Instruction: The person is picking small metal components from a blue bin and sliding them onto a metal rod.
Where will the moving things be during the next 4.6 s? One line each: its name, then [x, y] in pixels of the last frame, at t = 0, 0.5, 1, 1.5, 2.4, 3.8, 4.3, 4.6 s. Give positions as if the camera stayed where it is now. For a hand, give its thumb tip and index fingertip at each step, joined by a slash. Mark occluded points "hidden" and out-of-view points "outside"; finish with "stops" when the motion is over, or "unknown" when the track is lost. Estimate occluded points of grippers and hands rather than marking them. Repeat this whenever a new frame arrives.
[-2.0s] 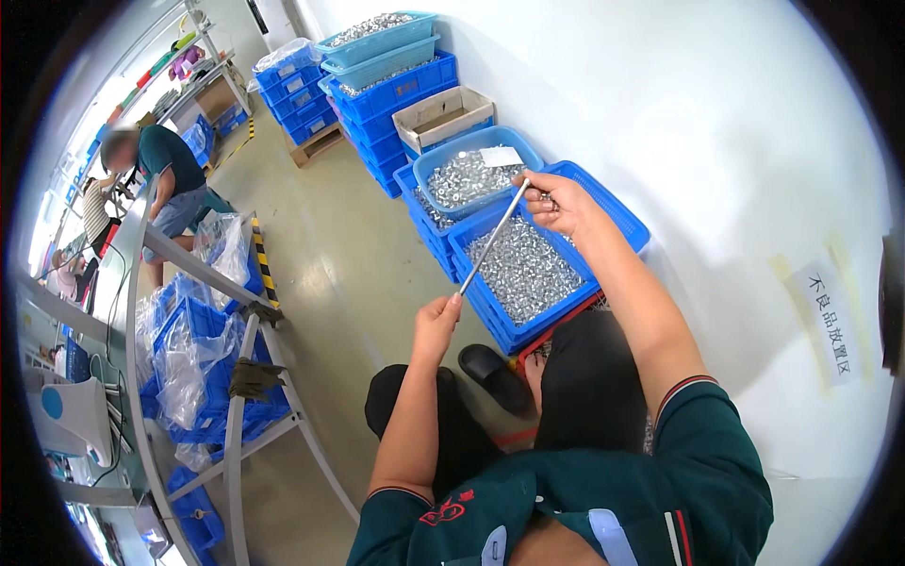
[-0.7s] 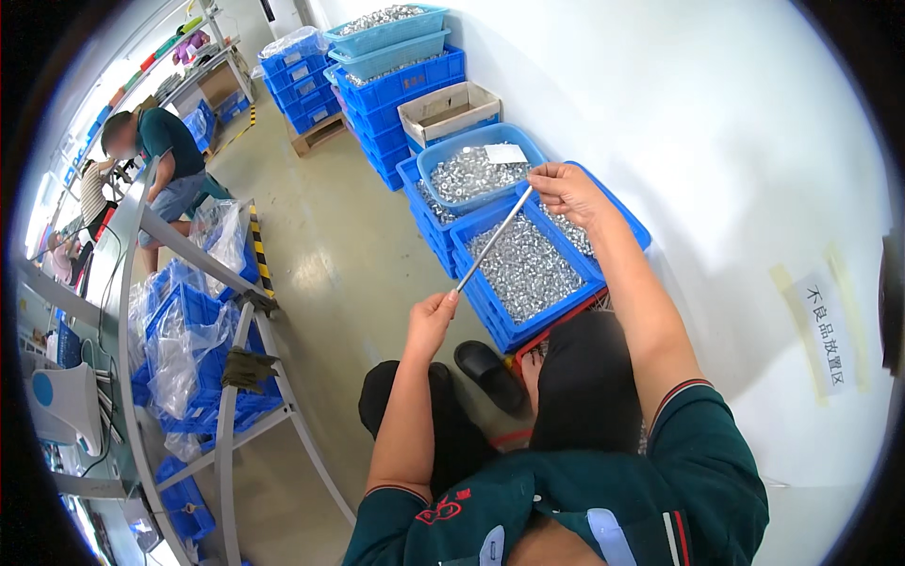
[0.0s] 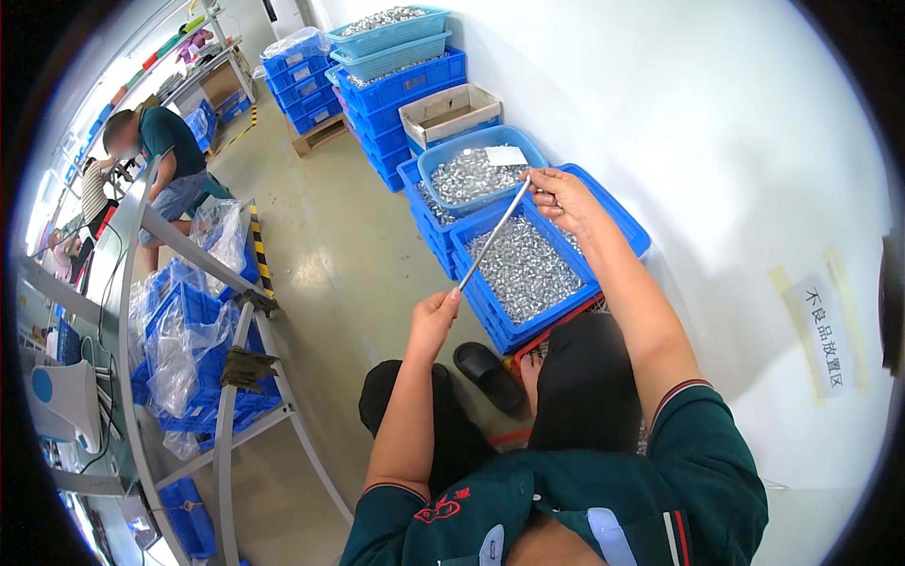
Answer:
metal rod: [493, 236] [488, 238] [481, 235] [480, 240] [478, 250] [480, 280] [486, 276] [484, 269]
handful of small metal components: [546, 195] [537, 197] [543, 197] [544, 195] [520, 204] [522, 266] [535, 244] [536, 228]
right hand: [532, 173]/[525, 180] [524, 172]/[522, 180] [534, 171]/[524, 177] [535, 168]/[527, 176] [506, 185]/[510, 198] [505, 253]/[499, 259] [523, 227]/[518, 227] [520, 212]/[517, 214]

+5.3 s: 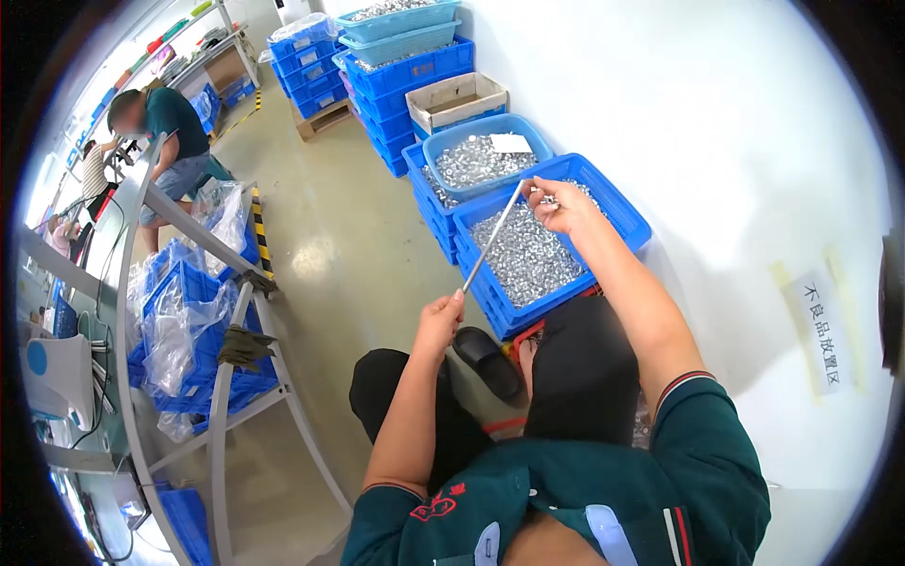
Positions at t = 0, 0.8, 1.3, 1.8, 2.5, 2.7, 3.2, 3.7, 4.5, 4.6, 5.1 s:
metal rod: [493, 238] [498, 242] [496, 244] [493, 241] [497, 235] [499, 236] [498, 234] [494, 238] [483, 220] [483, 228] [491, 235]
handful of small metal components: [546, 198] [542, 197] [543, 196] [542, 196] [547, 193] [547, 194] [543, 193] [536, 195] [539, 218] [540, 210] [548, 206]
right hand: [535, 179]/[528, 185] [535, 171]/[530, 188] [531, 178]/[528, 186] [529, 179]/[523, 186] [537, 165]/[524, 179] [537, 164]/[525, 180] [530, 168]/[522, 180] [523, 179]/[515, 193] [522, 201]/[518, 209] [529, 185]/[521, 202] [535, 182]/[528, 192]

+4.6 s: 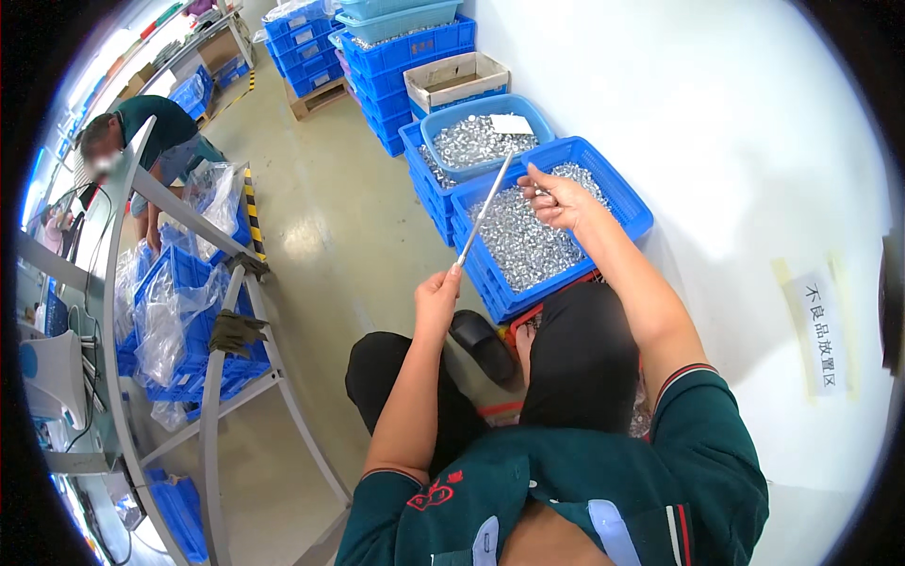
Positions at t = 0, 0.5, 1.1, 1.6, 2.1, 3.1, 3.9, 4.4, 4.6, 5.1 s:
metal rod: [484, 211] [492, 218] [502, 216] [506, 215] [509, 207] [502, 207] [473, 198] [474, 210] [487, 215] [499, 225]
handful of small metal components: [543, 194] [552, 190] [549, 184] [551, 178] [549, 173] [525, 192] [532, 209] [540, 199] [550, 187] [550, 187]
left hand: [456, 266]/[455, 291] [456, 273]/[454, 299] [465, 274]/[465, 294] [470, 271]/[469, 293] [478, 267]/[481, 286] [476, 265]/[474, 291] [452, 260]/[455, 290] [449, 266]/[448, 296] [455, 272]/[451, 301] [461, 276]/[456, 302]
right hand: [533, 168]/[524, 185] [539, 165]/[531, 175] [542, 156]/[531, 160] [545, 150]/[532, 153] [543, 140]/[532, 145] [515, 171]/[513, 178] [513, 194]/[508, 202] [526, 181]/[518, 186] [539, 162]/[536, 172] [533, 166]/[539, 173]

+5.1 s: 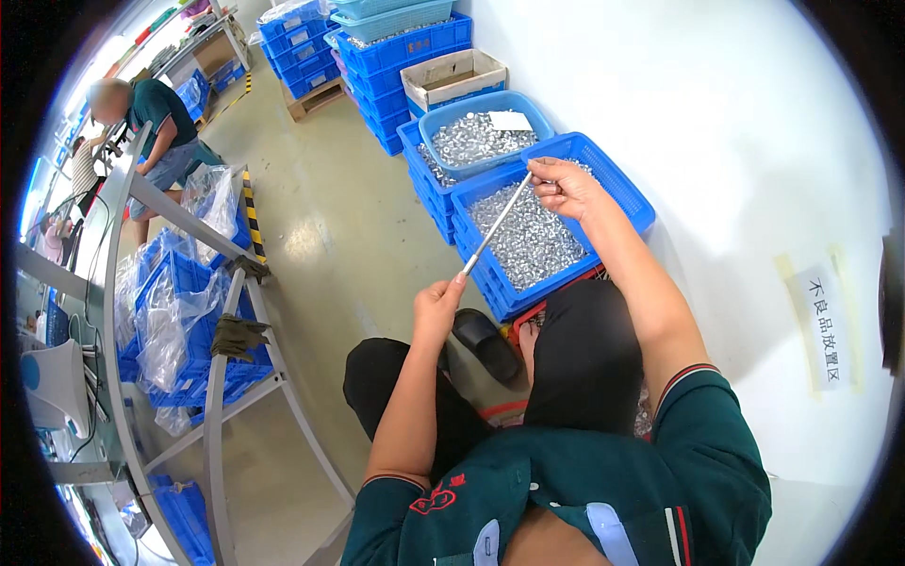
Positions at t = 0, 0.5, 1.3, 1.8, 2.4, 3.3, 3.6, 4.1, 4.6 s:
metal rod: [498, 224] [489, 205] [481, 203] [493, 214] [499, 223] [492, 213] [504, 220] [492, 208] [503, 214]
handful of small metal components: [549, 184] [512, 216] [540, 203] [541, 194] [544, 189] [537, 197] [549, 184] [518, 211] [550, 181]
right hand: [531, 164]/[537, 170] [485, 212]/[488, 216] [527, 192]/[521, 190] [533, 179]/[527, 178] [534, 162]/[530, 171] [525, 179]/[518, 185] [542, 155]/[530, 168] [498, 202]/[494, 214] [544, 157]/[536, 166]

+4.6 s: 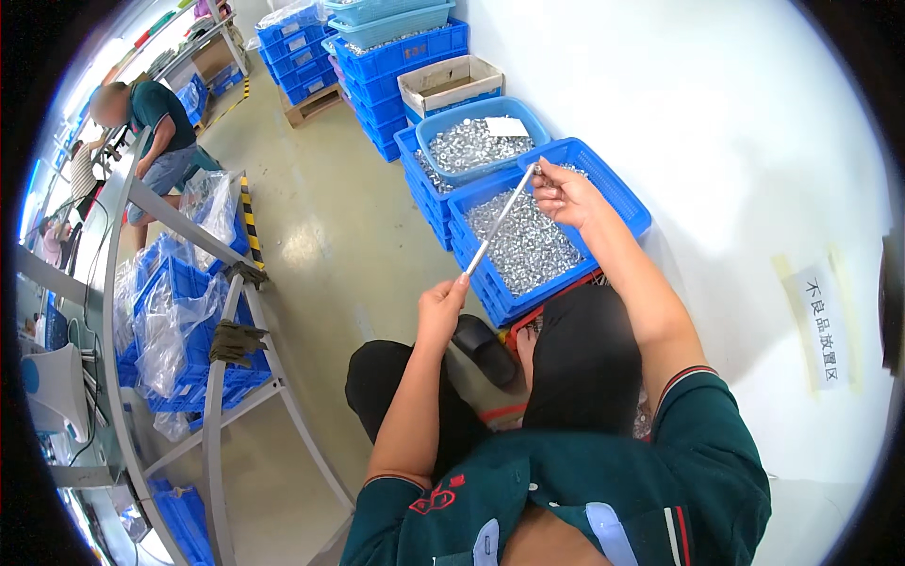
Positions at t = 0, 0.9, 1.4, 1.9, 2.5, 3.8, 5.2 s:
right hand: [541, 162]/[533, 171] [526, 160]/[512, 178] [525, 183]/[516, 179] [539, 167]/[527, 162] [535, 164]/[527, 172] [539, 152]/[520, 168] [529, 156]/[515, 155]

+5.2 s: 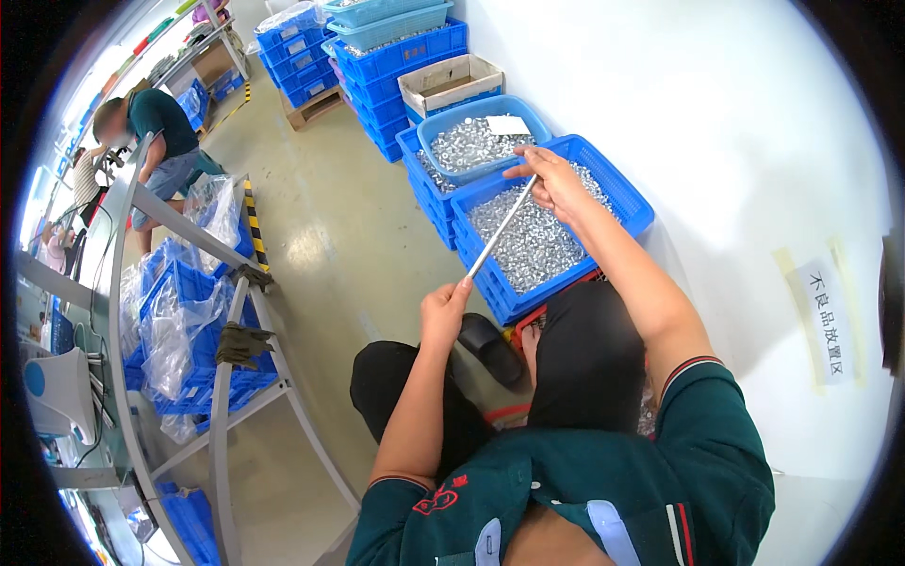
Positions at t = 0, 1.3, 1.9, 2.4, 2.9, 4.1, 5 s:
metal rod: [502, 228] [494, 211] [505, 225] [503, 224] [505, 216] [496, 221] [493, 223]
handful of small metal components: [537, 177] [538, 198] [549, 169] [539, 173] hidden hidden hidden
handful of small metal components: hidden hidden hidden hidden hidden [525, 247] [535, 221]
right hand: [530, 154]/[516, 154] [525, 190]/[517, 183] [550, 157]/[544, 154] [537, 160]/[528, 150] [516, 196]/[507, 198] [516, 237]/[518, 242] [529, 202]/[520, 206]

